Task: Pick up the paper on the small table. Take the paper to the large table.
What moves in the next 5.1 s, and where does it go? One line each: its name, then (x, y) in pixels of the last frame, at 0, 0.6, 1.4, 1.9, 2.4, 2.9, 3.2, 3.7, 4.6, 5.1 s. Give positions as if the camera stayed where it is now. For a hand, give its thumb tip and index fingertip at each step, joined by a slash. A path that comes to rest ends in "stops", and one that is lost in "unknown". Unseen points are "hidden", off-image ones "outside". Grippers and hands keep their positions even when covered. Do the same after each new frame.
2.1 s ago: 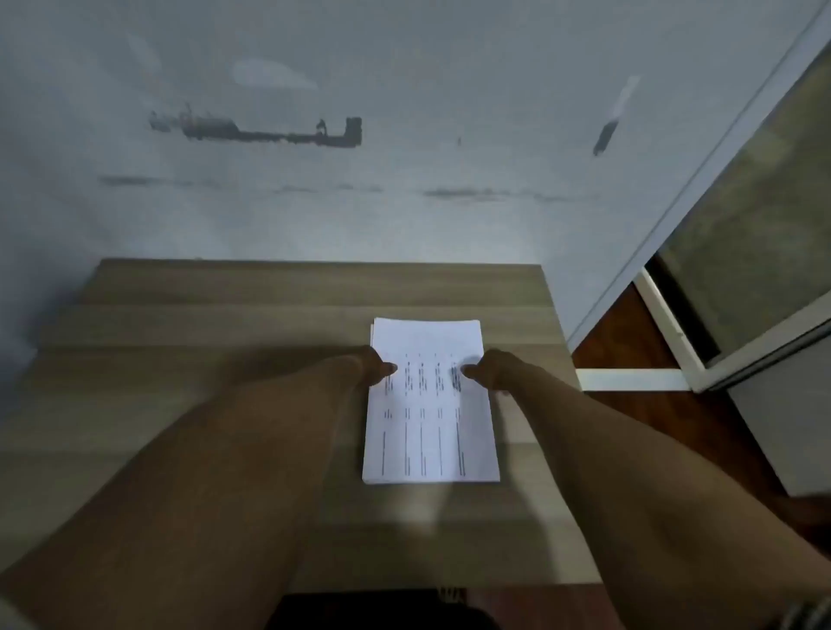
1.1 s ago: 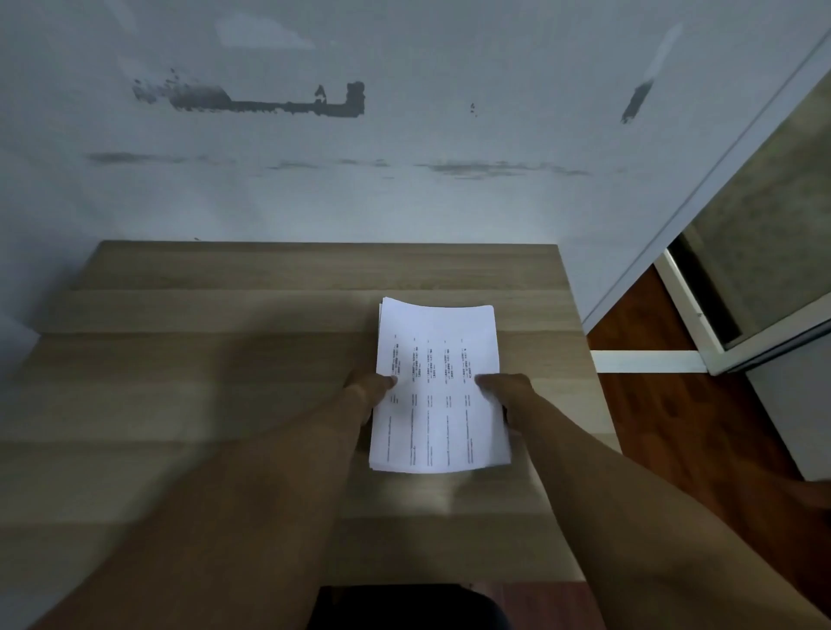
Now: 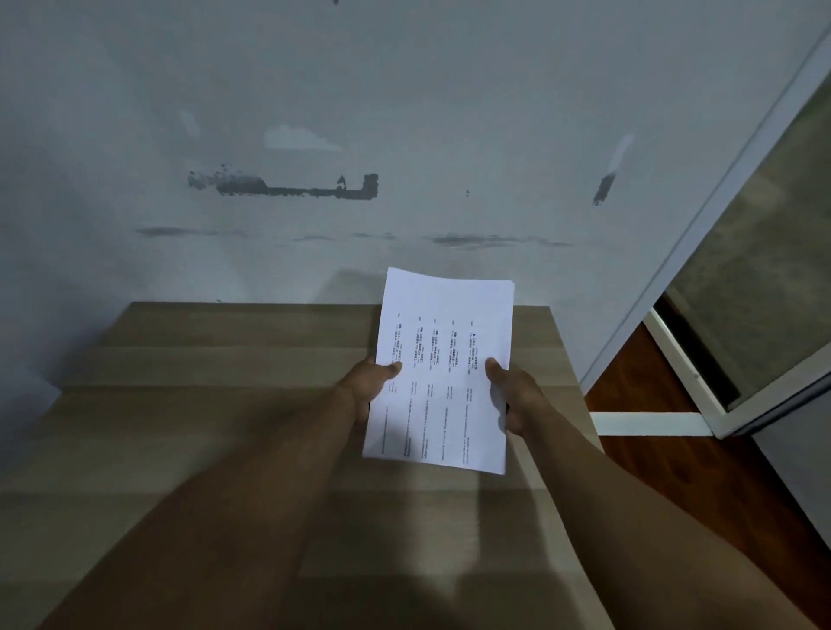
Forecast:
stack of printed white paper: (441, 372) (450, 357) (388, 400) (122, 586) outside hidden hidden hidden hidden hidden
left hand: (400, 366)/(400, 362) (401, 377)/(400, 366) (343, 424)/(343, 405) outside outside unknown
right hand: (486, 359)/(485, 367) (496, 378)/(490, 369) (441, 393)/(431, 384) (187, 530)/(170, 527) outside unknown

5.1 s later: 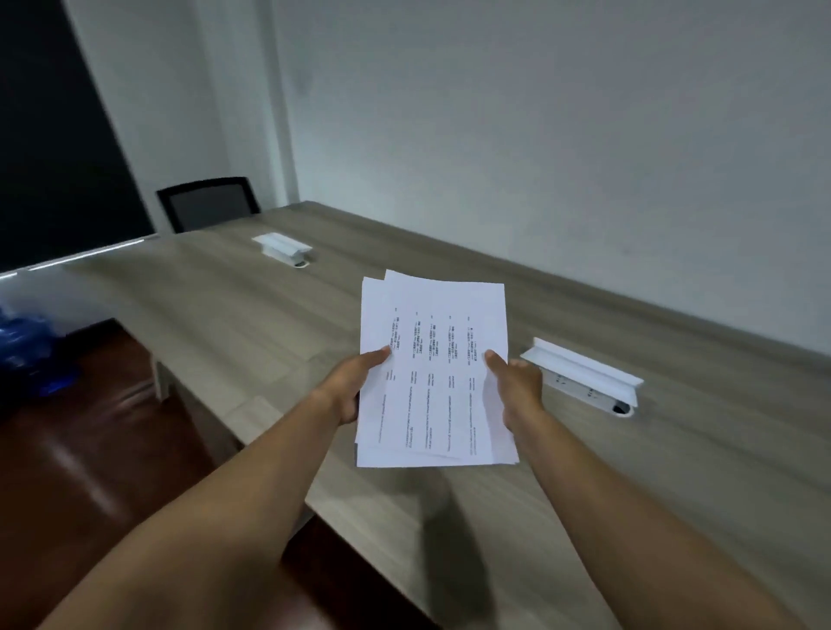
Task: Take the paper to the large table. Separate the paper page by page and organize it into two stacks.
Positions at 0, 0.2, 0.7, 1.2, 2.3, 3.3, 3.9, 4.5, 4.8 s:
stack of printed white paper: (434, 370) (464, 361) (486, 370) (482, 365) (507, 352) (542, 381) (502, 356) (537, 371) (510, 353)
second stack of printed white paper: hidden hidden (538, 371) (558, 398) (505, 336) stops
left hand: (392, 352)/(403, 360) (426, 332)/(436, 348) (482, 337)/(489, 353) (474, 334)/(479, 348) (517, 325)/(523, 343) (527, 335)/(532, 355) (496, 324)/(503, 338) (522, 327)/(530, 346) (511, 327)/(519, 345)
right hand: (487, 351)/(500, 369) (524, 356)/(527, 366) (606, 453)/(606, 458) (591, 477)/(600, 485) (595, 415)/(594, 429) (587, 401)/(593, 421) (594, 472)/(591, 472) (573, 394)/(579, 421) (598, 438)/(597, 439)

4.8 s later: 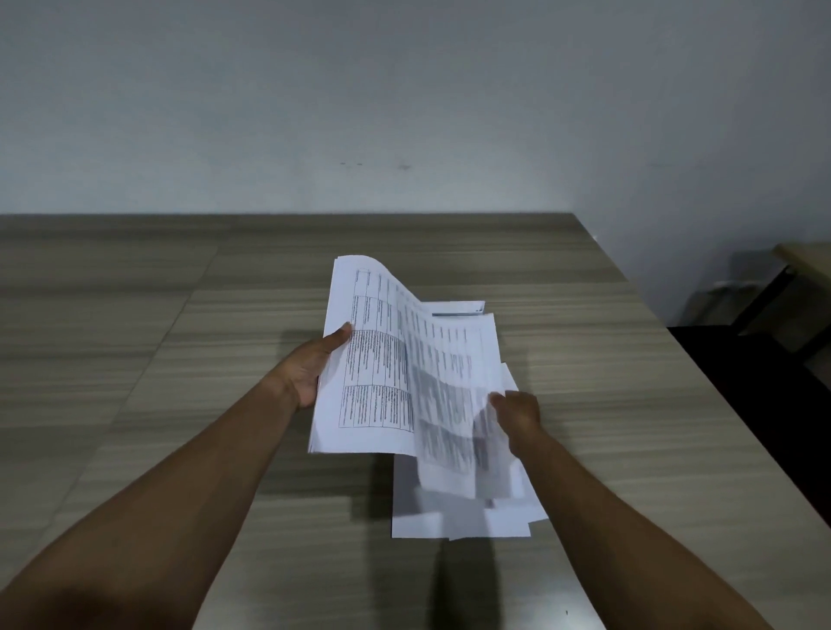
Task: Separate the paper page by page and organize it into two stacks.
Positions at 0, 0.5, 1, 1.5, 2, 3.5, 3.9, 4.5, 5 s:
stack of printed white paper: (367, 360) (394, 364) (367, 360) (388, 364) (391, 364) (366, 369) (399, 367) (357, 361) (389, 370)
right hand: (490, 397)/(494, 403) (447, 365)/(451, 391) (481, 389)/(484, 399) (470, 371)/(471, 396) (469, 369)/(471, 383) (514, 437)/(507, 439) (452, 376)/(453, 391) (479, 411)/(491, 416) (469, 377)/(469, 405)

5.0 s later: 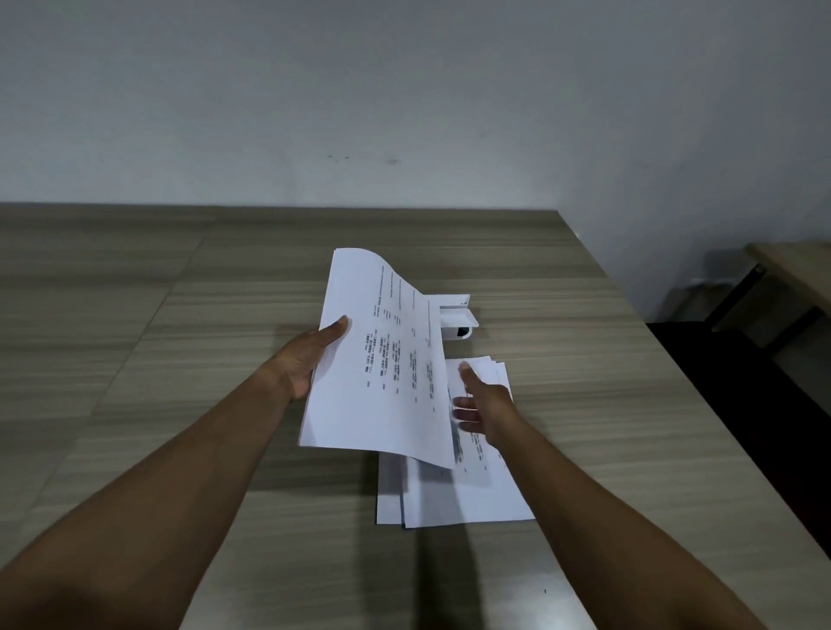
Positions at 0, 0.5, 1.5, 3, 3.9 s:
stack of printed white paper: (378, 360) (360, 352) (395, 361) (350, 350) (391, 360)
right hand: (456, 367)/(455, 395) (459, 377)/(467, 389) (451, 365)/(459, 379) (476, 394)/(477, 402) (449, 360)/(454, 377)

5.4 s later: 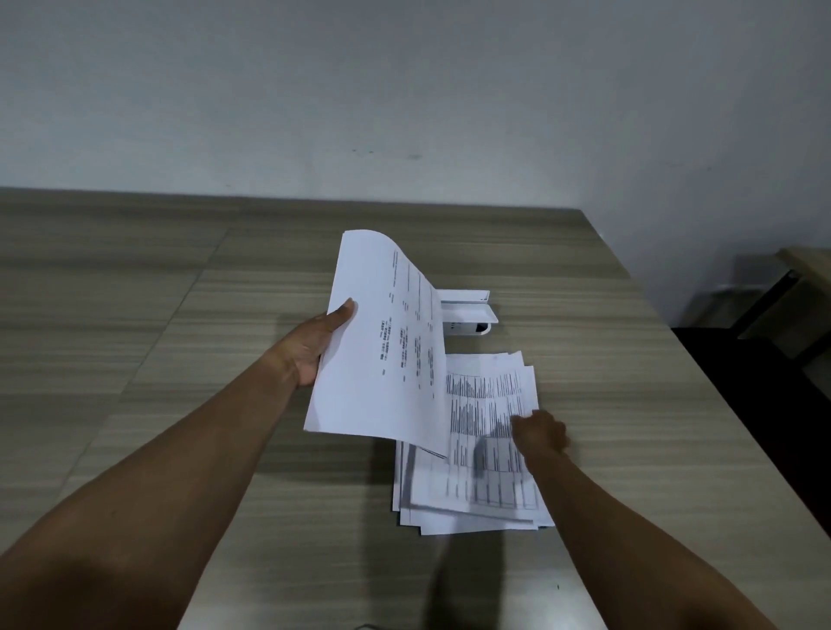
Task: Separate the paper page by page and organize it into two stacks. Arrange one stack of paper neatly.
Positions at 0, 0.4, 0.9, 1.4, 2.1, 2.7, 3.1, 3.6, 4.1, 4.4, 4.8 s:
stack of printed white paper: (382, 344) (404, 349) (371, 345) (388, 347) (363, 358) (335, 388) (243, 426) (173, 502) (197, 468) stops
second stack of printed white paper: (470, 448) (470, 448) (470, 448) (470, 448) (470, 448) (470, 448) (470, 448) (470, 448) (470, 448) (470, 448) (471, 399)
left hand: (359, 304)/(376, 318) (380, 308)/(396, 323) (367, 307)/(385, 322) (364, 306)/(383, 320) (358, 318)/(373, 331) (299, 350)/(321, 360) (213, 411)/(220, 414) (144, 507)/(115, 499) (186, 455)/(178, 444) (323, 417)/(321, 411) (420, 411)/(398, 424)
right hand: (514, 416)/(524, 422) (444, 355)/(448, 376) (477, 380)/(476, 396) (478, 369)/(478, 393) (483, 384)/(483, 394) (418, 371)/(404, 396) (315, 398)/(317, 403) (266, 459)/(263, 445) (321, 430)/(315, 421) (434, 403)/(429, 394) (536, 419)/(555, 431)

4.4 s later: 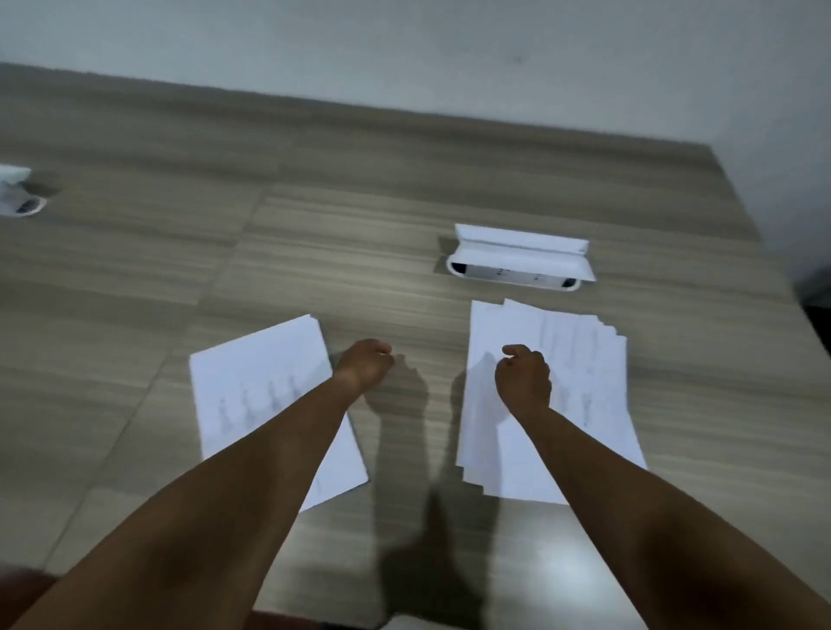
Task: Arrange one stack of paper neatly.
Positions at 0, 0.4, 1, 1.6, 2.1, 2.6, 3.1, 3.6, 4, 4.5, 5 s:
second stack of printed white paper: (551, 400) (550, 407) (537, 397) (557, 306) (558, 315) (558, 329) (553, 332) (548, 329) (542, 332) (522, 369) (520, 383)
left hand: (398, 360)/(394, 353) (499, 370)/(470, 376) (508, 373)/(502, 374) (515, 299)/(516, 286) (521, 299)/(512, 299) (535, 233)/(513, 241) (506, 256)/(505, 263) (490, 338)/(495, 328) (482, 349)/(482, 341) (482, 376)/(475, 366) (472, 390)/(448, 369)
right hand: (517, 365)/(511, 353) (631, 400)/(647, 414) (567, 412)/(569, 419) (595, 342)/(587, 319) (573, 347)/(581, 339) (584, 339)/(597, 329) (576, 348)/(588, 339) (565, 368)/(570, 358) (560, 380)/(562, 367) (557, 403)/(558, 399) (556, 414)/(583, 392)

